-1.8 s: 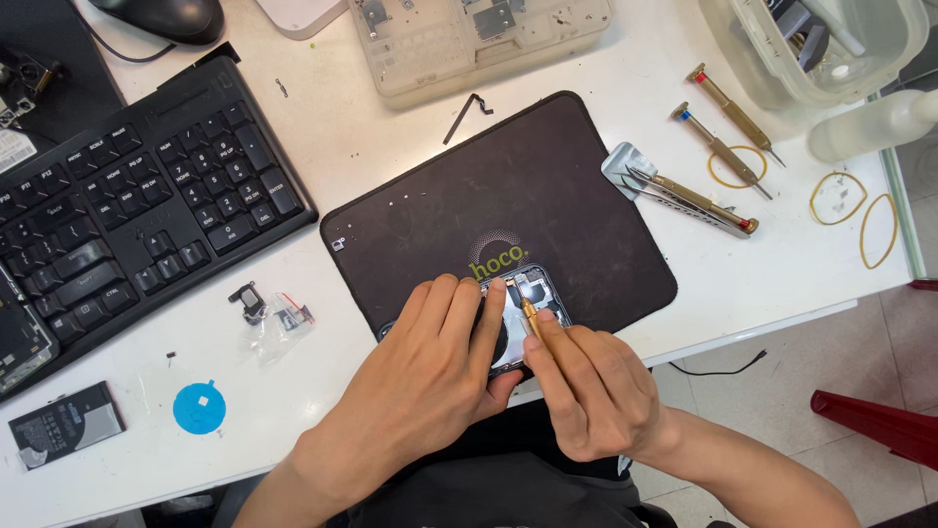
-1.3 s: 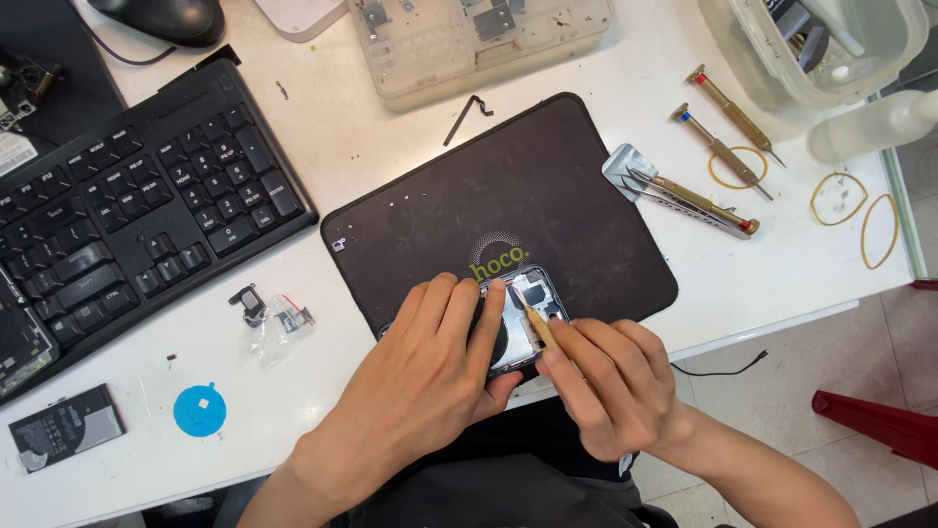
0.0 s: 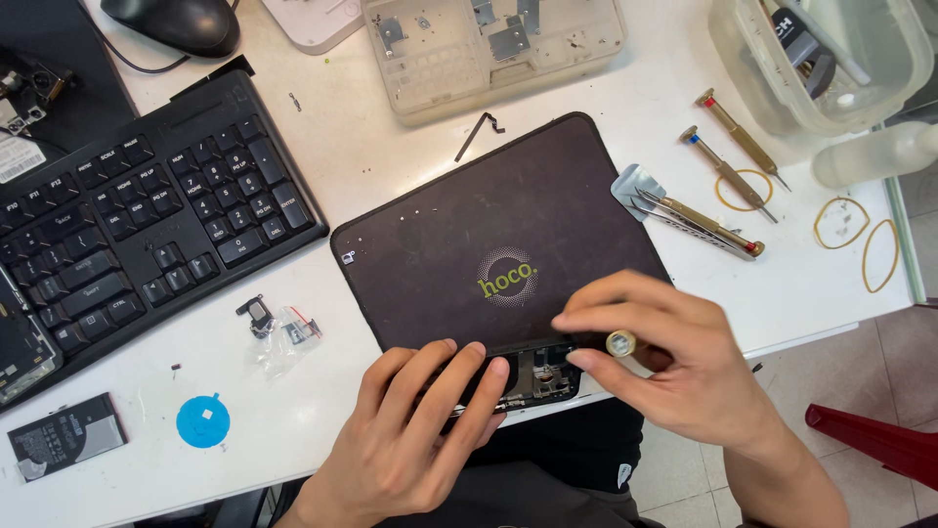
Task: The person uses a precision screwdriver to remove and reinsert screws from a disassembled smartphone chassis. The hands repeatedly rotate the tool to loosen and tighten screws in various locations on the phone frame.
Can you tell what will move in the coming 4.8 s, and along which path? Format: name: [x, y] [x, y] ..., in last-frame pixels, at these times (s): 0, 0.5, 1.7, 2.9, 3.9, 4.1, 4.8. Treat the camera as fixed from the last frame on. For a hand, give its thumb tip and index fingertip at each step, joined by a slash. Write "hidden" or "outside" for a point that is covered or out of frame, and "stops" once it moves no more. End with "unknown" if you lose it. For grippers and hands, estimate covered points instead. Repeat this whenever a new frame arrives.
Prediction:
dark blue open smartphone chassis: [507, 377] [498, 380] [485, 367] [510, 389] [491, 380] [483, 386] [476, 390]
gold precision screwdriver with black band: [616, 346] [599, 361] [620, 339] [603, 380] [663, 401] [599, 412] [535, 373]
left hand: [496, 415]/[499, 364] [480, 412]/[498, 379] [495, 420]/[472, 325] [505, 361]/[492, 350] [490, 339]/[469, 336] [485, 336]/[467, 332] [482, 334]/[468, 334]
right hand: [574, 359]/[564, 322] [563, 366]/[546, 350] [583, 338]/[566, 315] [566, 386]/[555, 353] [689, 433]/[661, 381] [580, 401]/[634, 406] [538, 403]/[553, 410]

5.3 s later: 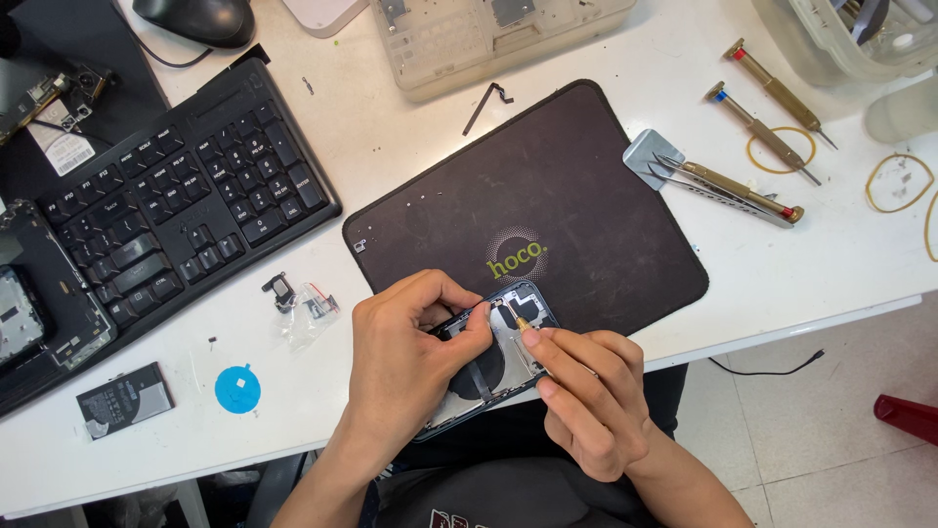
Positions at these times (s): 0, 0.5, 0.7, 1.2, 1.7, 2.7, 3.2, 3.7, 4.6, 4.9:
gold precision screwdriver with black band: [539, 349] [549, 367] [548, 366] [543, 372] [531, 351] [542, 373] [540, 369] [535, 361] [535, 366] [531, 375]
right hand: [540, 378]/[555, 385] [533, 359]/[528, 346] [519, 358]/[525, 347] [516, 367]/[515, 351] [514, 361]/[524, 341] [515, 378]/[504, 363] [520, 373]/[515, 365] [516, 368]/[521, 350] [515, 368]/[510, 350] [507, 378]/[497, 357]

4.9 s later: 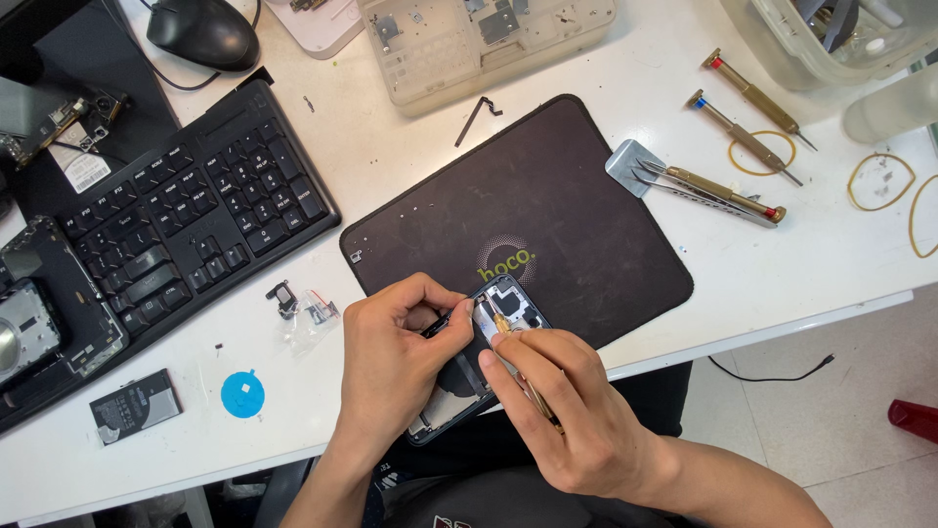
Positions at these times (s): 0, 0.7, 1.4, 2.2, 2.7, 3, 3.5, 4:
gold precision screwdriver with black band: [522, 370] [525, 360] [517, 347] [524, 356] [526, 360] [525, 365] [522, 353] [520, 346]
right hand: [500, 374]/[487, 350] [504, 366]/[503, 348] [505, 359]/[505, 342] [508, 360]/[508, 343] [507, 362]/[503, 344] [504, 375]/[496, 357] [510, 359]/[504, 349] [515, 358]/[508, 338]

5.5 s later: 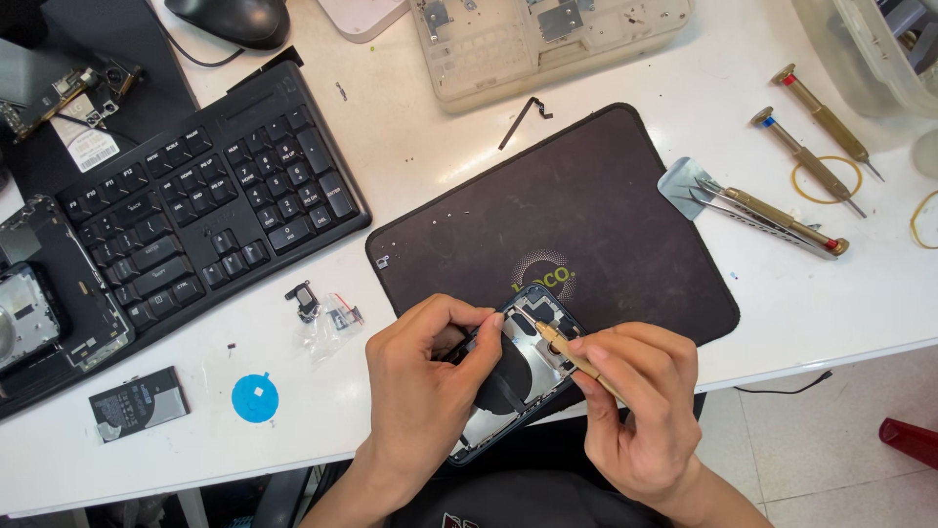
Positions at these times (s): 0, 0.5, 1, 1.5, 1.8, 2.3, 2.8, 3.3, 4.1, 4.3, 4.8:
dark blue open smartphone chassis: [501, 378] [506, 381] [500, 380] [498, 380] [495, 380] [485, 367] [515, 378] [515, 375] [506, 379] [508, 376] [509, 361]
gold precision screwdriver with black band: [580, 362] [638, 378] [613, 352] [600, 344] [630, 342] [772, 307] [753, 297] [730, 303] [746, 332] [738, 320] [658, 320]
left hand: [496, 320]/[489, 320] [494, 321]/[493, 325] [492, 320]/[493, 323] [491, 318]/[492, 321] [489, 319]/[491, 322] [471, 306]/[479, 315] [490, 319]/[508, 317] [479, 318]/[494, 318] [463, 339]/[465, 332] [466, 333]/[468, 317] [491, 379]/[443, 321]
right hand: [569, 368]/[596, 344] [632, 377]/[668, 343] [607, 357]/[655, 316] [599, 355]/[629, 317] [631, 357]/[687, 308] [803, 313]/[852, 277] [758, 290]/[806, 248] [733, 302]/[765, 248] [734, 330]/[826, 283] [730, 313]/[808, 259] [657, 312]/[710, 252]

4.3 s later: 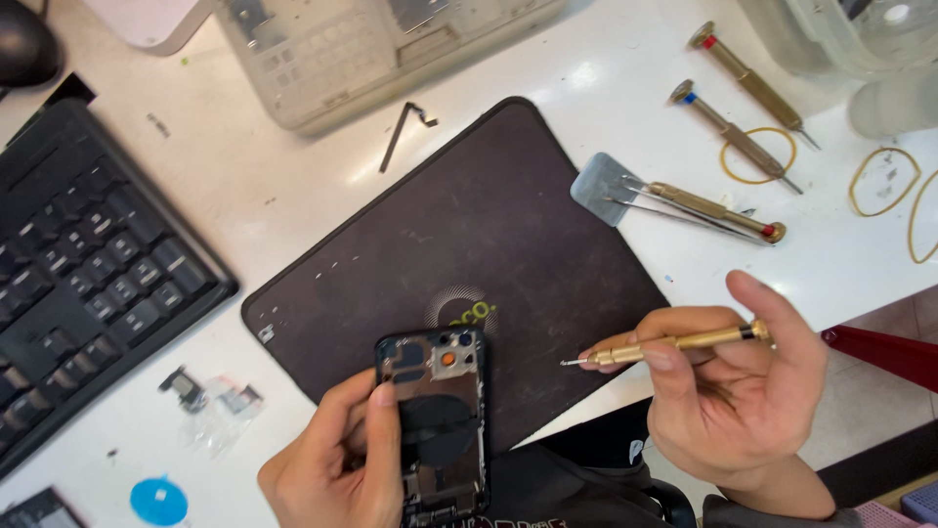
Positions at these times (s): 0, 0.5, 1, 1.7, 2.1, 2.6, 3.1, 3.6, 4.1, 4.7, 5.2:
dark blue open smartphone chassis: [437, 428] [432, 418] [431, 420] [431, 420] [431, 420] [431, 420] [415, 425] [418, 420] [424, 416] stops
gold precision screwdriver with black band: [671, 346] [581, 366] [511, 397] [495, 395] [492, 398] [492, 401] [577, 347] [458, 358] [430, 355] stops
left hand: [382, 388]/[384, 366] [415, 441]/[348, 387] [435, 438]/[410, 430] [427, 437]/[405, 427] [426, 440]/[405, 432] [428, 445]/[400, 421] [323, 443]/[340, 397] [337, 433]/[360, 382] [344, 430]/[362, 375] [343, 408]/[356, 369] [355, 391]/[365, 359]
right hand: [663, 336]/[742, 272] [579, 357]/[631, 280] [501, 399]/[539, 313] [485, 394]/[524, 312] [481, 396]/[521, 312] [493, 398]/[529, 326] [580, 349]/[578, 321] [472, 376]/[462, 348] [444, 379]/[442, 349] [447, 375]/[445, 341] [446, 374]/[443, 348]

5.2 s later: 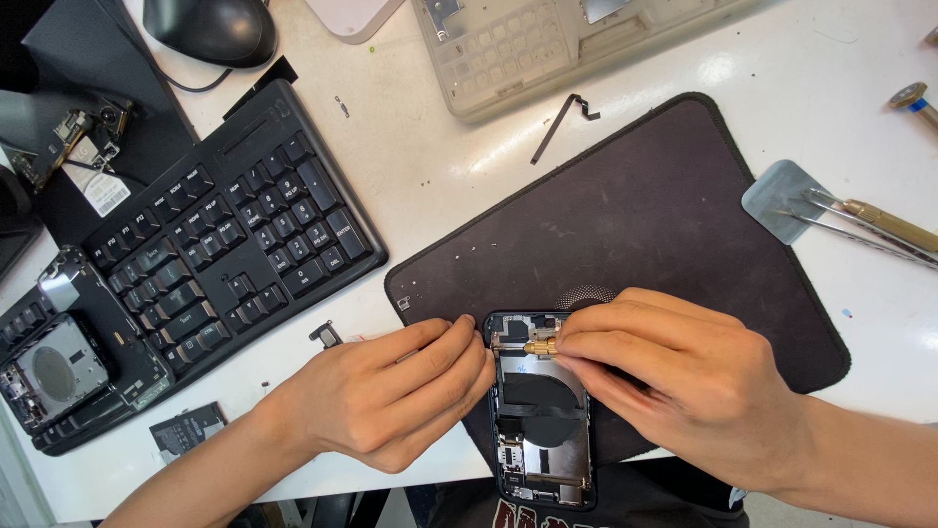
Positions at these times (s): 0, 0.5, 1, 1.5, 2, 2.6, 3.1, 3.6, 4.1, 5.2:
gold precision screwdriver with black band: [550, 346] [544, 348] [542, 346] [541, 344] [540, 343] [560, 349] [591, 353] [582, 343] [588, 351] [530, 346]
right hand: [562, 375]/[563, 349] [560, 379]/[561, 349] [558, 378]/[558, 344] [558, 378]/[558, 344] [559, 380]/[556, 347] [560, 384]/[551, 345] [559, 386]/[545, 345] [575, 377]/[556, 326] [579, 387]/[553, 330] [576, 382]/[548, 326]

